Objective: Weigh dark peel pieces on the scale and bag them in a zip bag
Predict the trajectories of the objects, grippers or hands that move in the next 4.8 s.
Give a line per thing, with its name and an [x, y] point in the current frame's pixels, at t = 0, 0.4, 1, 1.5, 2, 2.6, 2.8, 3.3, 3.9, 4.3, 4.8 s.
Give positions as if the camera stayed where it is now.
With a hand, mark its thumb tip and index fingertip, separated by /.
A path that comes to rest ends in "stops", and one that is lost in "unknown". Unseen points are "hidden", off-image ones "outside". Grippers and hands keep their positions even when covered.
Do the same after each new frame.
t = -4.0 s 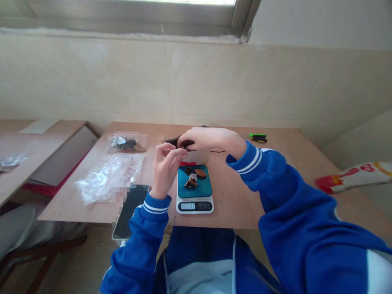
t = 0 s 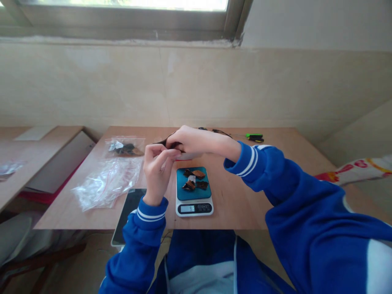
brown kraft paper pouch with red label: [180, 155] [180, 157] [178, 153] [176, 145] [172, 147] stops
large lobed dark peel piece: [174, 145] [175, 144] [184, 127] [210, 170] [197, 175] [194, 174] [194, 172] [193, 174] [165, 166] [164, 167] [159, 165]
rounded dark peel piece: hidden hidden hidden hidden hidden hidden hidden hidden [205, 181] [204, 189] [199, 190]
left hand: [175, 154]/[179, 153] [169, 155]/[172, 155] [166, 150]/[169, 147] [168, 137]/[166, 129] [199, 173]/[198, 179] [189, 168]/[190, 176] [192, 166]/[193, 174] [191, 169]/[193, 178] [159, 150]/[158, 159] [160, 158]/[153, 161] [158, 156]/[148, 161]
right hand: [175, 151]/[174, 155] [182, 142]/[169, 140] [185, 127]/[186, 126] [216, 168]/[217, 169] [203, 170]/[203, 179] [195, 164]/[198, 172] [196, 164]/[198, 171] [202, 164]/[203, 174] [202, 175]/[200, 178] [202, 190]/[199, 185] [193, 189]/[190, 177]

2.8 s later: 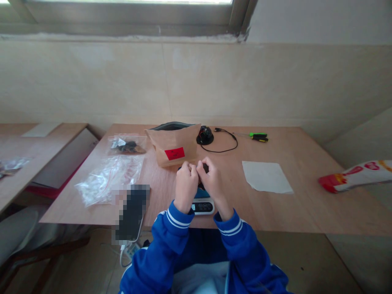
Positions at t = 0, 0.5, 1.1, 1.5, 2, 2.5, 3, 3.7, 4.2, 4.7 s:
large lobed dark peel piece: [196, 171] [195, 173] [167, 164] [166, 165] [161, 163] [133, 93] [162, 116] [146, 144] stops
curled dark and orange peel piece: [190, 184] [190, 184] [190, 184] [190, 184] [190, 184] [192, 184] [202, 181] [213, 162] [202, 168] [203, 185]
rounded dark peel piece: hidden hidden [207, 180] [206, 189] [200, 189] hidden hidden [203, 186] stops
left hand: [194, 165]/[195, 173] [193, 168]/[194, 177] [161, 148]/[160, 157] [162, 156]/[155, 159] [160, 154]/[150, 158] [144, 86]/[124, 87] [168, 120]/[167, 112] [199, 151]/[197, 146] [202, 172]/[200, 174] [199, 180]/[200, 184]
right hand: [198, 163]/[200, 170] [204, 163]/[205, 174] [204, 174]/[202, 177] [204, 189]/[201, 185] [195, 188]/[192, 176] [191, 185]/[188, 183] [205, 177]/[200, 176] [213, 159]/[212, 154] [202, 169]/[202, 166] [212, 170]/[210, 174]

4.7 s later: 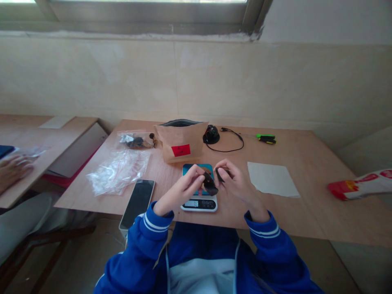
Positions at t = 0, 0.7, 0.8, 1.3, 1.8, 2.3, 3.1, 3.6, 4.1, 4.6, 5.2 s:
large lobed dark peel piece: [154, 140] [154, 140] [154, 140] [154, 140] [154, 140] [154, 140] [154, 137] [182, 171] [207, 192] [205, 179] [207, 178]
curled dark and orange peel piece: [208, 181] [189, 182] [191, 185] stops
left hand: [205, 177]/[205, 180] [185, 174]/[184, 173] [179, 178]/[179, 178] unknown
right hand: [217, 168]/[215, 172] [192, 173]/[191, 171] [201, 170]/[199, 166] [240, 189]/[234, 188] [246, 202]/[240, 200] [249, 203]/[243, 200] [251, 197]/[245, 195] [216, 176]/[211, 163] [216, 182]/[214, 175] [203, 179]/[202, 173] [209, 171]/[208, 176]

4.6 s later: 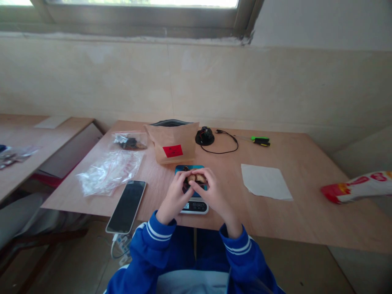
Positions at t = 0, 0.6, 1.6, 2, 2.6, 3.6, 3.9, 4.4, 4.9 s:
large lobed dark peel piece: [195, 180] [196, 179] [180, 170] [180, 172] [179, 174] [179, 174] [179, 171] [189, 170] [188, 165]
left hand: [195, 184]/[195, 172] [200, 182]/[199, 171] [176, 170]/[173, 169] [178, 173]/[174, 173] [164, 183]/[166, 184] [174, 176]/[171, 174] [179, 171]/[176, 170] [189, 173]/[185, 161] [191, 169]/[185, 158]
right hand: [193, 180]/[192, 174] [199, 172]/[198, 177] [194, 164]/[197, 168] [189, 171]/[190, 168] [226, 201]/[220, 199] [223, 212]/[217, 209] [226, 212]/[220, 209] [198, 178]/[196, 162] [193, 166]/[186, 158]

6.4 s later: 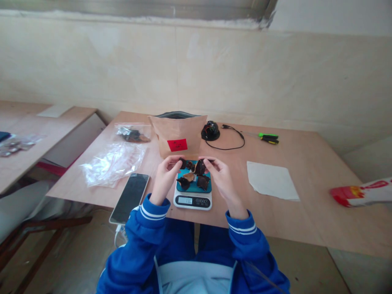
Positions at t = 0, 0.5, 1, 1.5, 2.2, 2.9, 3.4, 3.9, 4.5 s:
large lobed dark peel piece: [200, 167] [183, 166] stops
rounded dark peel piece: [203, 182] [203, 182] [203, 182] [203, 182] [203, 182] [204, 180] [207, 119] [176, 137] [174, 140]
small dark peel fragment: [186, 164] [165, 169] [165, 176] [167, 172] [170, 177] [168, 180] [166, 176] hidden hidden
left hand: [184, 161]/[185, 159] [166, 167]/[166, 164] [166, 173]/[166, 170] [166, 169]/[167, 166] [170, 174]/[170, 171] [167, 177]/[168, 174] [166, 172]/[167, 169] [170, 142]/[175, 135] [175, 145]/[169, 139]
right hand: [204, 160]/[199, 159] [181, 161]/[180, 163] [228, 178]/[221, 178] [243, 196]/[236, 195] [220, 195]/[215, 194] [200, 181]/[203, 178] [207, 121]/[208, 121] [174, 135]/[175, 135] [187, 144]/[181, 135]

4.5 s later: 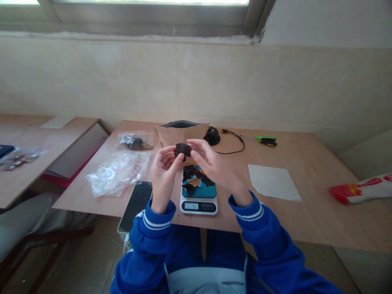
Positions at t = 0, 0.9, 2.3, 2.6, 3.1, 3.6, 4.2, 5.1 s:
clear zip bag: hidden hidden [137, 158] [183, 177] [182, 179] [184, 179] [212, 174] [196, 177]
left hand: [182, 154]/[175, 148] [179, 121]/[182, 108] [152, 180]/[146, 177] [199, 204]/[199, 202] [194, 192]/[193, 201] [197, 191]/[198, 199] [204, 191]/[196, 207] [171, 156]/[172, 157]
right hand: [194, 153]/[187, 144] [251, 176]/[246, 175] [227, 196]/[218, 191] [198, 200]/[193, 189] [200, 197]/[192, 192] [203, 198]/[196, 193] [233, 159]/[230, 161] [218, 168]/[211, 163]

